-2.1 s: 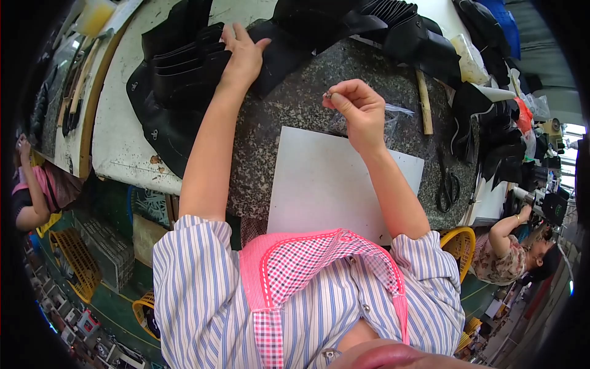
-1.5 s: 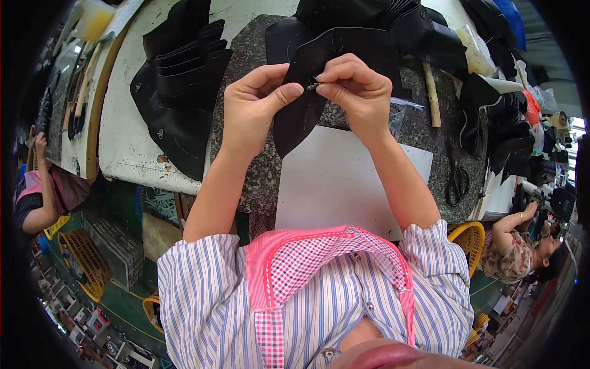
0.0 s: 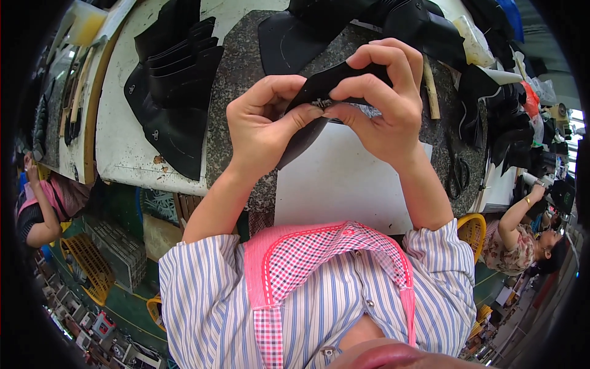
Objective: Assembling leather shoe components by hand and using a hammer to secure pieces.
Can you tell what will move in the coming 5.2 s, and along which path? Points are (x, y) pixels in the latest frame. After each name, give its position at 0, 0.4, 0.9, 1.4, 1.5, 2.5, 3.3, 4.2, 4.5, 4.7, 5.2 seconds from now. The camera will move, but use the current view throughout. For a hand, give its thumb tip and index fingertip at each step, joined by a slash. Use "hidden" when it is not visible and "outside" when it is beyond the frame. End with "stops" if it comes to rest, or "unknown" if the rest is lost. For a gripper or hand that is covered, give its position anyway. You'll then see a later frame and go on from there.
black leather shoe upper piece: (327, 88) (332, 94) (334, 108) (331, 114) (337, 116) (334, 117) (348, 102) (356, 97) (340, 130) (339, 130) (345, 155)
small metal ornament: (322, 104) (323, 111) (326, 130) (325, 129) (332, 127) (329, 130) (332, 136) (334, 135) (334, 141) hidden hidden
left hand: (319, 109)/(311, 85) (321, 119)/(314, 98) (319, 117)/(323, 109) (313, 117)/(319, 112) (321, 127)/(325, 116) (326, 138)/(316, 114) (330, 144)/(325, 124) (334, 144)/(332, 127) (330, 145)/(332, 131) (321, 136)/(323, 134) (332, 150)/(327, 140)
right hand: (336, 108)/(350, 87) (341, 113)/(348, 104) (339, 131)/(345, 125) (340, 133)/(349, 128) (343, 132)/(349, 122) (348, 130)/(357, 108) (339, 142)/(340, 135) (339, 144)/(343, 138) (350, 121)/(359, 97) (346, 137)/(347, 129) (347, 159)/(363, 153)

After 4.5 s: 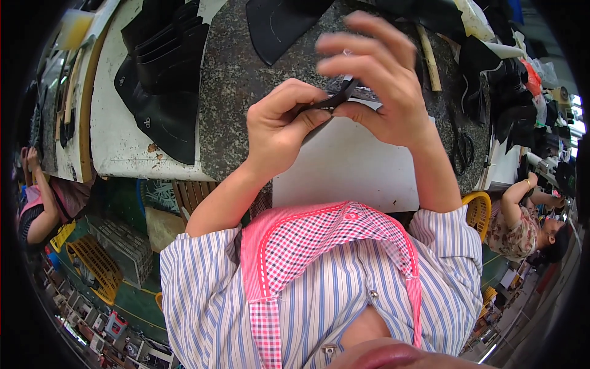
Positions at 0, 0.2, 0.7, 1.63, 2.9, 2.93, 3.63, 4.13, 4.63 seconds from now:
black leather shoe upper piece: (336, 98) (336, 99) (344, 124) (144, 79) (139, 103) stops
black leather shoe upper piece: (283, 22) (283, 22) (283, 22) (283, 22) (283, 22) (283, 22) (283, 22) (323, 11) (338, 22)
small metal ornament: hidden hidden hidden hidden (347, 119) (347, 122) (335, 49) (315, 34) (326, 43)
left hand: (327, 115)/(327, 100) (317, 106)/(318, 102) (328, 119)/(322, 108) (143, 71)/(106, 68) (345, 107)/(350, 112) (344, 109)/(353, 114) (330, 44)/(319, 29) (305, 38)/(293, 11) (336, 59)/(328, 37)
right hand: (346, 88)/(354, 61) (343, 105)/(343, 96) (345, 127)/(362, 119) (367, 39)/(365, 29) (348, 123)/(354, 112) (349, 128)/(354, 117) (340, 56)/(343, 54) (322, 38)/(324, 28) (331, 47)/(339, 39)

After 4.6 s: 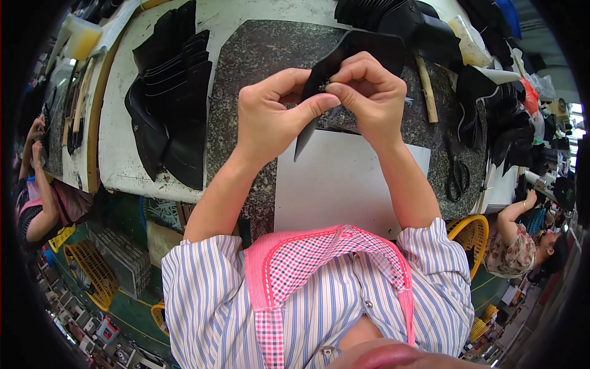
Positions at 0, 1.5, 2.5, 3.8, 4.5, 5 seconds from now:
black leather shoe upper piece: (336, 63) (299, 151) hidden hidden hidden hidden
stack of black leather uppers with ornaments: (172, 94) (172, 94) (189, 96) outside (508, 176) (504, 177)
left hand: (333, 102)/(327, 80) (278, 141)/(268, 138) (169, 77)/(157, 65) unknown
right hand: (329, 90)/(337, 82) (289, 150)/(294, 132) (204, 96)/(205, 52) outside (502, 187)/(508, 200) (507, 193)/(510, 217)

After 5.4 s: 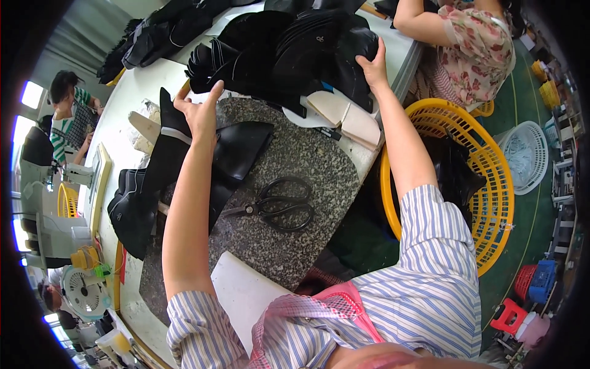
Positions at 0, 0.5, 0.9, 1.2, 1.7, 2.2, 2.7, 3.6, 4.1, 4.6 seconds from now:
stack of black leather uppers with ornaments: (327, 54) (342, 51) stops
fanned stack of black leather uppers: (240, 57) (244, 60) (246, 57) (247, 52) (209, 54) (80, 297) (158, 306) (154, 315) stops
small bunch of black leather pieces: (240, 155) (240, 155) (240, 155) (240, 155) (240, 155) (240, 155) (240, 155) (225, 163) (227, 139) (294, 63)
left hand: (221, 84)/(183, 91) (175, 77)/(192, 78) (205, 58)/(221, 63) (193, 62)/(222, 65) (163, 60)/(161, 48) (89, 338)/(66, 298) (166, 352)/(163, 338) (166, 328)/(151, 323) unknown
right hand: (355, 58)/(378, 38) (253, 58)/(276, 27) (217, 52)/(264, 13) (228, 21)/(250, 1) (184, 83)/(191, 58) (107, 321)/(82, 307) (180, 346)/(155, 339) (232, 178)/(219, 166) (243, 133)/(212, 133) (279, 85)/(275, 57)

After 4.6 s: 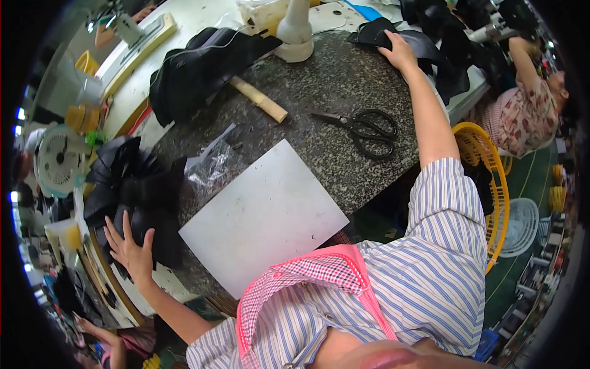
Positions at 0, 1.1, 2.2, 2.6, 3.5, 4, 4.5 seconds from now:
small bunch of black leather pieces: (396, 42) (262, 150) (247, 121) stops
small metal ornament: hidden hidden hidden hidden (199, 167) (218, 188) (237, 218)
left hand: (145, 234)/(124, 216) (249, 161)/(226, 121) (208, 178)/(201, 164) (216, 182)/(217, 173) (201, 175)/(199, 169) (212, 195)/(215, 191) (232, 219)/(244, 209)
right hand: (377, 49)/(385, 29) (288, 149)/(260, 135) (280, 220)/(267, 194) (217, 155)/(217, 150) (205, 171)/(206, 167) (227, 192)/(220, 186) (244, 223)/(240, 214)

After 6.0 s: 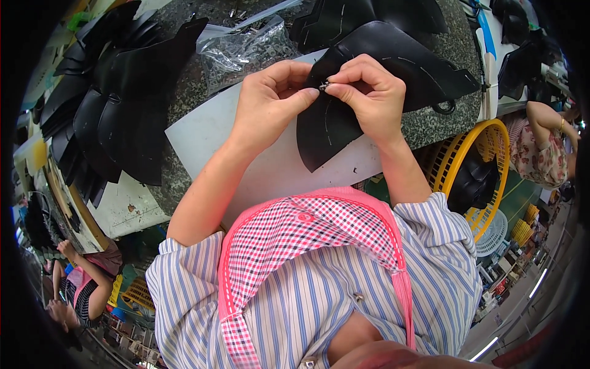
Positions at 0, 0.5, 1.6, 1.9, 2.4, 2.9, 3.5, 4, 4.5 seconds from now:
small bunch of black leather pieces: (369, 14) (369, 14) (369, 14) (369, 14) (369, 14) (369, 14) (369, 14) (352, 6) (490, 3)
black leather shoe upper piece: (373, 74) (374, 69) (341, 120) (338, 126) (352, 130) (465, 60) (508, 63) hidden hidden
left hand: (316, 93)/(319, 74) (319, 100)/(321, 78) (306, 91)/(315, 89) (307, 100)/(314, 101) (298, 100)/(298, 95) (328, 58)/(333, 23) (319, 84)/(329, 74) (331, 3)/outside (386, 76)/outside
right hand: (330, 89)/(336, 82) (327, 95)/(333, 90) (341, 94)/(349, 87) (347, 111)/(354, 105) (329, 109)/(338, 99) (487, 56)/(496, 60) (505, 72)/(523, 85) (351, 36)/outside (492, 8)/outside

